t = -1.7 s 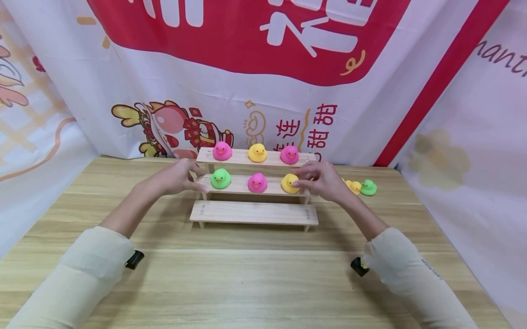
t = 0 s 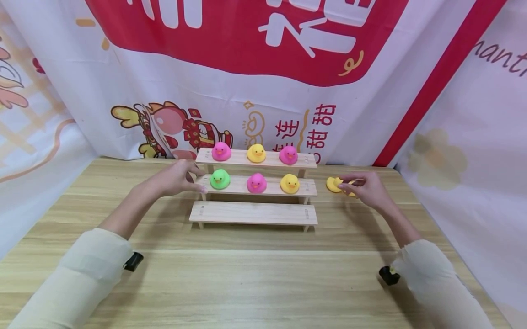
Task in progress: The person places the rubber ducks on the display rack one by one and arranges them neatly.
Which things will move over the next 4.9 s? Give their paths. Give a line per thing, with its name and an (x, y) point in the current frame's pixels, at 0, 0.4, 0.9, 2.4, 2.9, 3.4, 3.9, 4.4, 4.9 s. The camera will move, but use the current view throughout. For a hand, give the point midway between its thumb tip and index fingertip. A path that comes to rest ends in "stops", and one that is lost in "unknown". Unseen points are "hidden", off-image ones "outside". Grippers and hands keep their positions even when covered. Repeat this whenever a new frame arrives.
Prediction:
yellow rubber duck: (333, 185) (333, 185) (333, 185) (335, 188) (335, 188) (334, 191) (332, 193) (325, 203) (319, 208)
right hand: (335, 183) (335, 181) (333, 181) (330, 185) (331, 185) (330, 188) (328, 190) (322, 201) (316, 207)

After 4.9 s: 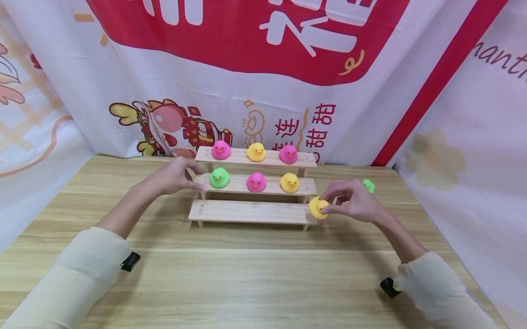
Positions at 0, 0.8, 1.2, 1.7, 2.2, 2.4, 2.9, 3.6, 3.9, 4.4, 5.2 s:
yellow rubber duck: (319, 207) (298, 212) (289, 213) (273, 214) (255, 214) (248, 215) (232, 212) (219, 210) stops
right hand: (316, 206) (294, 211) (285, 213) (268, 214) (250, 213) (242, 214) (225, 212) (211, 208) stops

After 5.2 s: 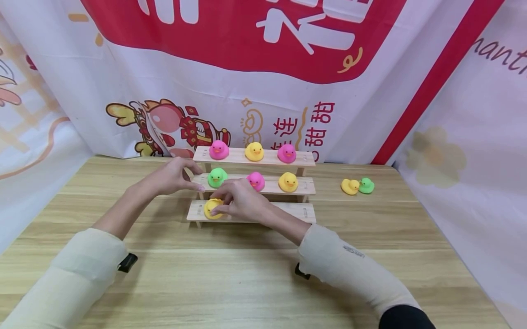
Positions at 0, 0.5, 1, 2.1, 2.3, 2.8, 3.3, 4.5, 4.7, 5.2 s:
yellow rubber duck: (350, 186) (350, 186) (350, 186) (350, 186) (350, 186) (350, 186) (350, 186) (349, 189) (346, 189) (337, 189)
right hand: (207, 207) (225, 208) (249, 210) (302, 203) (312, 197) (330, 188) (346, 181) (346, 186) (343, 186) (333, 186)

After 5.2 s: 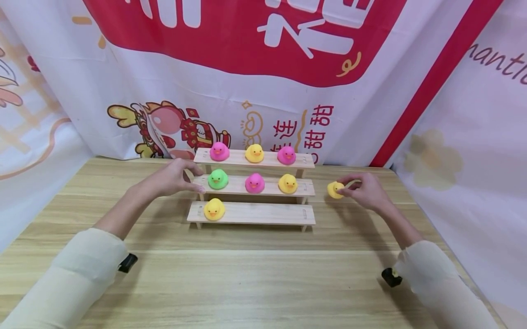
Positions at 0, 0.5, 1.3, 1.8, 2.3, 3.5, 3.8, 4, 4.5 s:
yellow rubber duck: (336, 190) (331, 192) (320, 213) (308, 214) (294, 214) (259, 214) (256, 212) stops
right hand: (332, 187) (328, 189) (318, 210) (307, 212) (292, 212) (256, 212) (252, 209) stops

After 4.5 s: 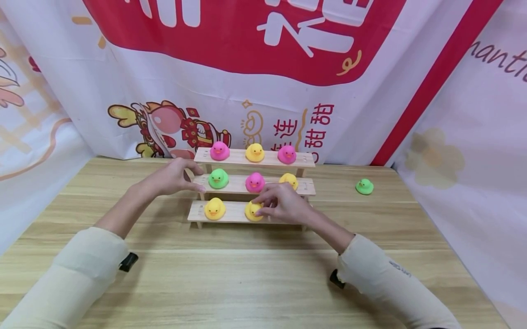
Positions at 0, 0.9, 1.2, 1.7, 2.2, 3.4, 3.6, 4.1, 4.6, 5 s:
right hand: (250, 209) (250, 207) (258, 207) (281, 207) (306, 203) (343, 184) (348, 183) (357, 178) stops

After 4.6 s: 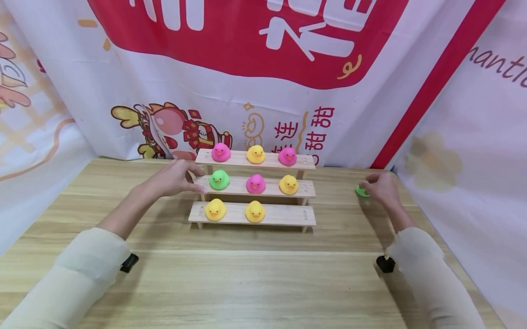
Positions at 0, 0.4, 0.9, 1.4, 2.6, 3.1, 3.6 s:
green rubber duck: (363, 190) (363, 190) (358, 189) (350, 186) (325, 193) (309, 205) (295, 212)
right hand: (358, 181) (357, 183) (354, 182) (345, 181) (321, 192) (305, 204) (290, 211)

